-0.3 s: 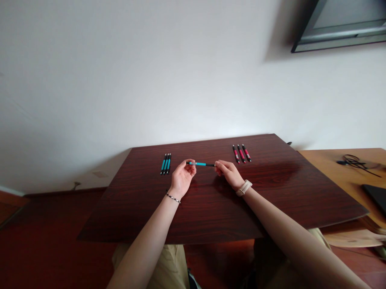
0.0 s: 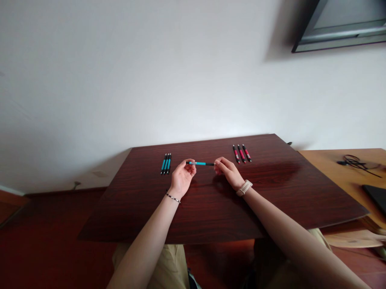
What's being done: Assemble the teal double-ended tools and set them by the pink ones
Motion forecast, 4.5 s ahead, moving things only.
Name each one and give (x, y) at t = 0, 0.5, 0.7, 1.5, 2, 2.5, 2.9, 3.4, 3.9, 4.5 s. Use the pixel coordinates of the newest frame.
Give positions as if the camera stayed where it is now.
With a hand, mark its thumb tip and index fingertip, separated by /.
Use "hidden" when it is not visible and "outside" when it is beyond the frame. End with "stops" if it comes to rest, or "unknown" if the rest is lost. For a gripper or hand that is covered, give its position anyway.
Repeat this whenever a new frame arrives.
teal and black pen: (201, 164) (202, 165) (203, 165) (203, 163) (198, 158) (204, 161) (219, 171) stops
left hand: (186, 162)/(190, 161) (188, 162)/(192, 162) (189, 162)/(192, 162) (188, 162)/(192, 162) (182, 160)/(186, 160) (194, 165)/(199, 162) (218, 188)/(221, 183) stops
right hand: (216, 162)/(217, 168) (216, 161)/(220, 172) (216, 161)/(222, 173) (220, 157)/(218, 170) (218, 162)/(215, 153) (217, 162)/(214, 155) (220, 160)/(221, 153) (217, 162)/(219, 156) stops

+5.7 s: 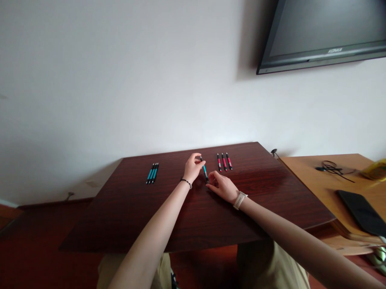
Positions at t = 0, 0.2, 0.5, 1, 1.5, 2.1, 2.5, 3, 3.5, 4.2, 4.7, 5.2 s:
teal and black pen: (204, 170) (208, 167) (211, 164) stops
teal and black pen: (155, 173) (155, 173) (155, 173) (155, 173) (155, 173) (155, 173) (155, 173) (155, 173) (155, 173) (156, 169) (159, 172) (164, 169)
left hand: (205, 162)/(202, 156) (208, 159)/(206, 154) (212, 158)/(210, 153) (212, 157)/(212, 154) (213, 157)/(212, 154) (211, 155)/(212, 155) (214, 157)/(213, 154) (214, 158)/(213, 155) (178, 166)/(179, 163) (158, 174)/(155, 175) (158, 175)/(157, 176) (162, 173)/(161, 174)
right hand: (208, 185)/(208, 181) (214, 181)/(214, 183) (216, 180)/(212, 181) (214, 183)/(209, 179) (210, 187)/(208, 177) (209, 185)/(207, 176) (209, 185)/(207, 176) (211, 183)/(208, 179) stops

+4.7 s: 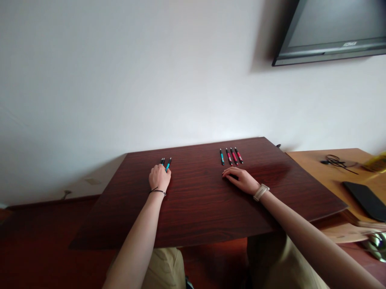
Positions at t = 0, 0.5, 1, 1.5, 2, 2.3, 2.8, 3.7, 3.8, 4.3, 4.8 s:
teal and black pen: (168, 166) (173, 163) (193, 168) (199, 164) (198, 166) (196, 166) (194, 168) (194, 169) stops
left hand: (167, 169)/(165, 171) (171, 167)/(171, 168) (190, 171)/(189, 171) (186, 166)/(186, 166) (185, 166)/(184, 175) (183, 164)/(182, 172) (182, 163)/(179, 173) (183, 164)/(179, 175) stops
right hand: (227, 176)/(223, 178) (227, 176)/(223, 176) (204, 167)/(202, 163) (211, 160)/(212, 171) (210, 161)/(211, 175) (208, 163)/(208, 173) (205, 170)/(206, 170) stops

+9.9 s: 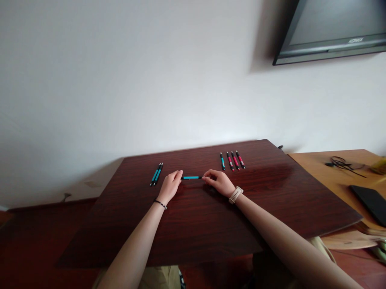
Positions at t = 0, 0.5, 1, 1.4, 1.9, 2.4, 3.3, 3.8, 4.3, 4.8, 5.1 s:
left hand: (183, 172)/(180, 181) (183, 172)/(179, 181) (182, 172)/(178, 182) (182, 172)/(179, 182) (180, 172)/(178, 182) (179, 172)/(177, 178) (179, 178)/(182, 176) (187, 178)/(189, 175) (187, 177)/(187, 180) (186, 175)/(188, 177) (185, 173)/(186, 180)

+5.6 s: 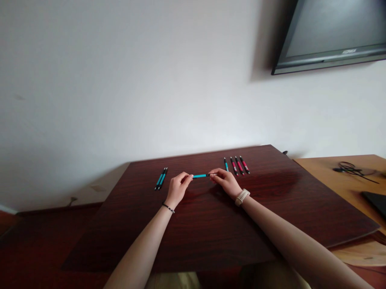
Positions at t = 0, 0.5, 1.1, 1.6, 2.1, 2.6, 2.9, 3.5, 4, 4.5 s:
teal and black pen: (200, 176) (200, 176) (200, 177) (190, 172) (192, 173) (197, 178) (198, 180) (189, 173) (191, 178) (193, 179)
black pen grip with ink refill: hidden hidden hidden (211, 176) (212, 181) (205, 189) stops
left hand: (192, 176)/(192, 182) (193, 176)/(192, 179) (195, 180)/(194, 174) (183, 172)/(184, 180) (185, 174)/(186, 171) (193, 178)/(194, 176) (194, 179)/(195, 177) (187, 176)/(189, 174) (192, 185)/(193, 181) (193, 187)/(196, 182)
right hand: (211, 176)/(210, 175) (211, 176)/(210, 175) (211, 176)/(211, 175) (217, 172)/(216, 172) (219, 177)/(218, 176) (212, 178)/(207, 174) (213, 181)/(208, 181) (211, 180)/(210, 178) (215, 177)/(212, 174) (215, 176)/(215, 176)

